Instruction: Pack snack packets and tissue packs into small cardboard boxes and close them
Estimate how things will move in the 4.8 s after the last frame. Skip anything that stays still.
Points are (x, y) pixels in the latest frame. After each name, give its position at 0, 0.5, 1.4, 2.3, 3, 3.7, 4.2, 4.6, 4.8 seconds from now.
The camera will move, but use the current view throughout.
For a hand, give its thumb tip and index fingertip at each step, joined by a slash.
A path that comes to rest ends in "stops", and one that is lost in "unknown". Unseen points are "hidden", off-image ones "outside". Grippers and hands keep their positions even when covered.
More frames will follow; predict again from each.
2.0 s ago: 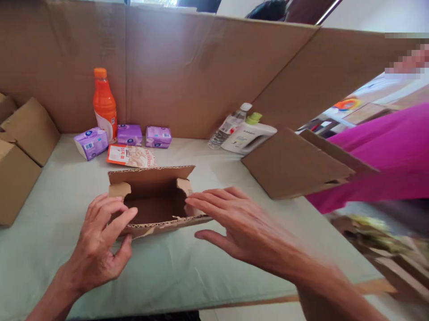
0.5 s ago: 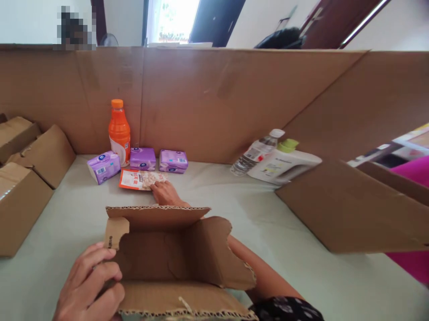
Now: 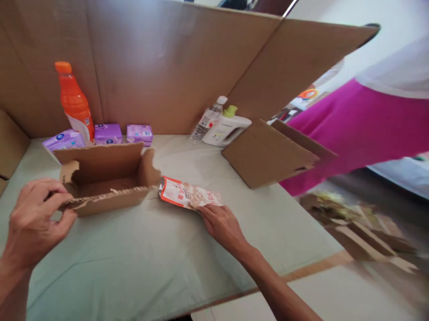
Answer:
small cardboard box: (107, 181) (102, 167) (102, 167) (102, 167) (102, 167) (103, 169) (123, 200) (117, 203) (117, 205)
orange and beige nut packet: (190, 195) (158, 230) (157, 233) (148, 238) (142, 263) (189, 225) (149, 173) (116, 172) (86, 175)
left hand: (68, 204)/(71, 203) (71, 216)/(22, 186) (127, 246)/(126, 228) (130, 243)/(120, 219) (120, 260)/(117, 248) (82, 176)/(89, 166) (84, 213)/(87, 217) (74, 220)/(80, 217) (72, 220)/(78, 217)
right hand: (204, 214)/(195, 211) (182, 249)/(173, 242) (180, 224)/(177, 218) (163, 223)/(160, 206) (162, 260)/(173, 265) (203, 230)/(195, 234) (167, 168)/(177, 180) (128, 150)/(137, 153) (105, 168)/(114, 170)

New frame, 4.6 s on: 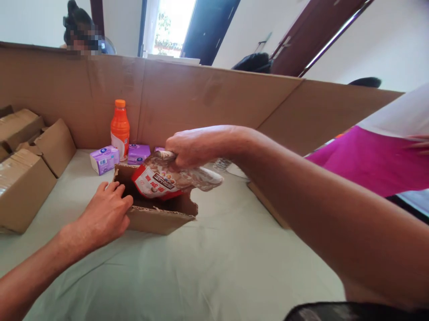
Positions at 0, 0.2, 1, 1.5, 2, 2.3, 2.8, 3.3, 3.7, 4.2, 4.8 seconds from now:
small cardboard box: (156, 207) (156, 209) (146, 197) (147, 196) (150, 195) (152, 195) (152, 199) (78, 216) (53, 198) (71, 180) (76, 147)
orange and beige nut packet: (171, 178) (140, 179) (146, 185) (146, 185) (146, 185) (146, 185) hidden hidden hidden hidden hidden
purple tissue pack: (105, 160) (105, 160) (105, 160) (105, 160) (105, 160) (105, 160) (105, 160) (105, 160) (101, 164) (134, 201) (137, 188)
left hand: (121, 214)/(125, 213) (119, 214)/(123, 212) (113, 212)/(104, 186) (119, 200)/(119, 188) (121, 204)/(125, 189) (118, 198)/(111, 178) (123, 201)/(127, 190) (65, 255)/(58, 232) (55, 231)/(45, 214) (69, 199)/(62, 188) (77, 166)/(64, 149)
right hand: (176, 164)/(186, 167) (152, 176)/(159, 178) (188, 182)/(181, 174) (176, 211)/(168, 189) (167, 168)/(163, 158) (177, 183)/(165, 182) (181, 214)/(175, 192) (115, 193)/(106, 179) (104, 166)/(90, 154) (142, 203)/(125, 195) (143, 188)/(132, 179)

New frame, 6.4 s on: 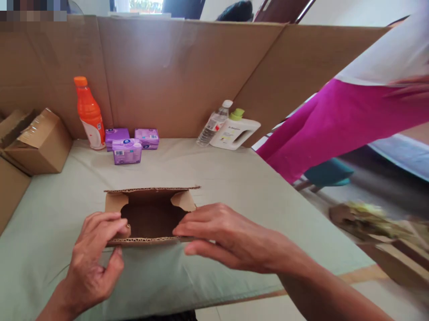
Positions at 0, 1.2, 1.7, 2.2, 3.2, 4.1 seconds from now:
purple tissue pack: (127, 152) (127, 152) (125, 152) (131, 165) (146, 201) (155, 202)
small cardboard box: (151, 216) (158, 215) (153, 207) (152, 209) (157, 203) (159, 202)
left hand: (116, 245)/(128, 227) (105, 241)/(120, 245) (114, 231)/(122, 239) (110, 221)/(123, 227) (110, 224)/(124, 222) (110, 224)/(127, 219)
right hand: (185, 242)/(179, 241) (211, 205)/(196, 200) (129, 156)/(120, 143) unknown

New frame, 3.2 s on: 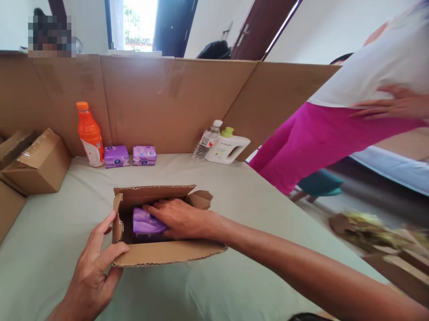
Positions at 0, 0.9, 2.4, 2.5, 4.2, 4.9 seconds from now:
purple tissue pack: (150, 222) (160, 224) (160, 224) (160, 224) (160, 224) (10, 225)
small cardboard box: (164, 227) (167, 229) (114, 230) (101, 231) outside outside
left hand: (113, 251)/(129, 248) (113, 250)/(131, 245) (83, 272)/(86, 250) (73, 276)/(74, 254) outside/(3, 242) (6, 248)/(8, 241)
right hand: (166, 235)/(144, 210) (202, 213)/(199, 196) (147, 220)/(139, 194) (136, 218)/(128, 192) outside (12, 215)/(12, 219)

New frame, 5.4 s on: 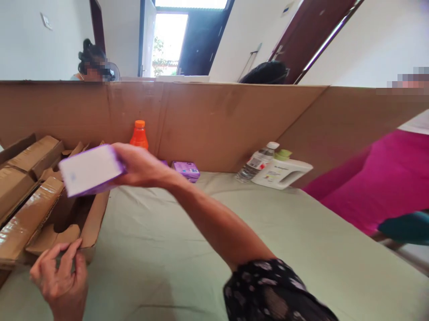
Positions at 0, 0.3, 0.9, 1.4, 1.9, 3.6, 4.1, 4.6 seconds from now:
purple tissue pack: (92, 171) (187, 177) (189, 191) (197, 184) stops
small cardboard box: (72, 221) (76, 216) (75, 221) (57, 228) (71, 220) (77, 225) stops
small cardboard box: (69, 164) (69, 164) (69, 164) (69, 164) (69, 164) (68, 160) (63, 160) (59, 155)
left hand: (76, 248)/(80, 238) (77, 248)/(80, 239) (75, 260)/(83, 247) (78, 187)/(90, 185) (89, 183)/(85, 181) (65, 160)/(58, 158) (62, 156)/(55, 152) (55, 146)/(47, 143)
right hand: (109, 181)/(102, 159) (192, 180)/(192, 173) (176, 187)/(174, 183) (90, 166)/(88, 169) (90, 170)/(90, 166) (151, 205)/(147, 202) stops

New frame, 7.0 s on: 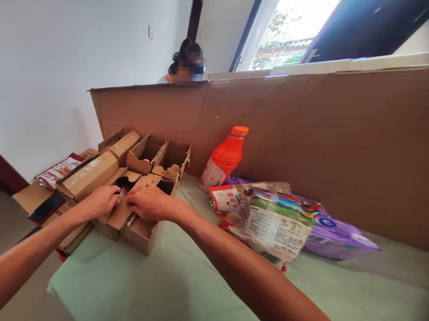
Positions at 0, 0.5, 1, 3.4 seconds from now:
small cardboard box with shiny tape: (117, 207) (126, 198) hidden (174, 190)
red and white snack packet: hidden hidden (190, 171) outside
right hand: (133, 206)/(133, 209) (131, 201)/(130, 205) (191, 170)/(181, 168) (267, 271)/(233, 212)

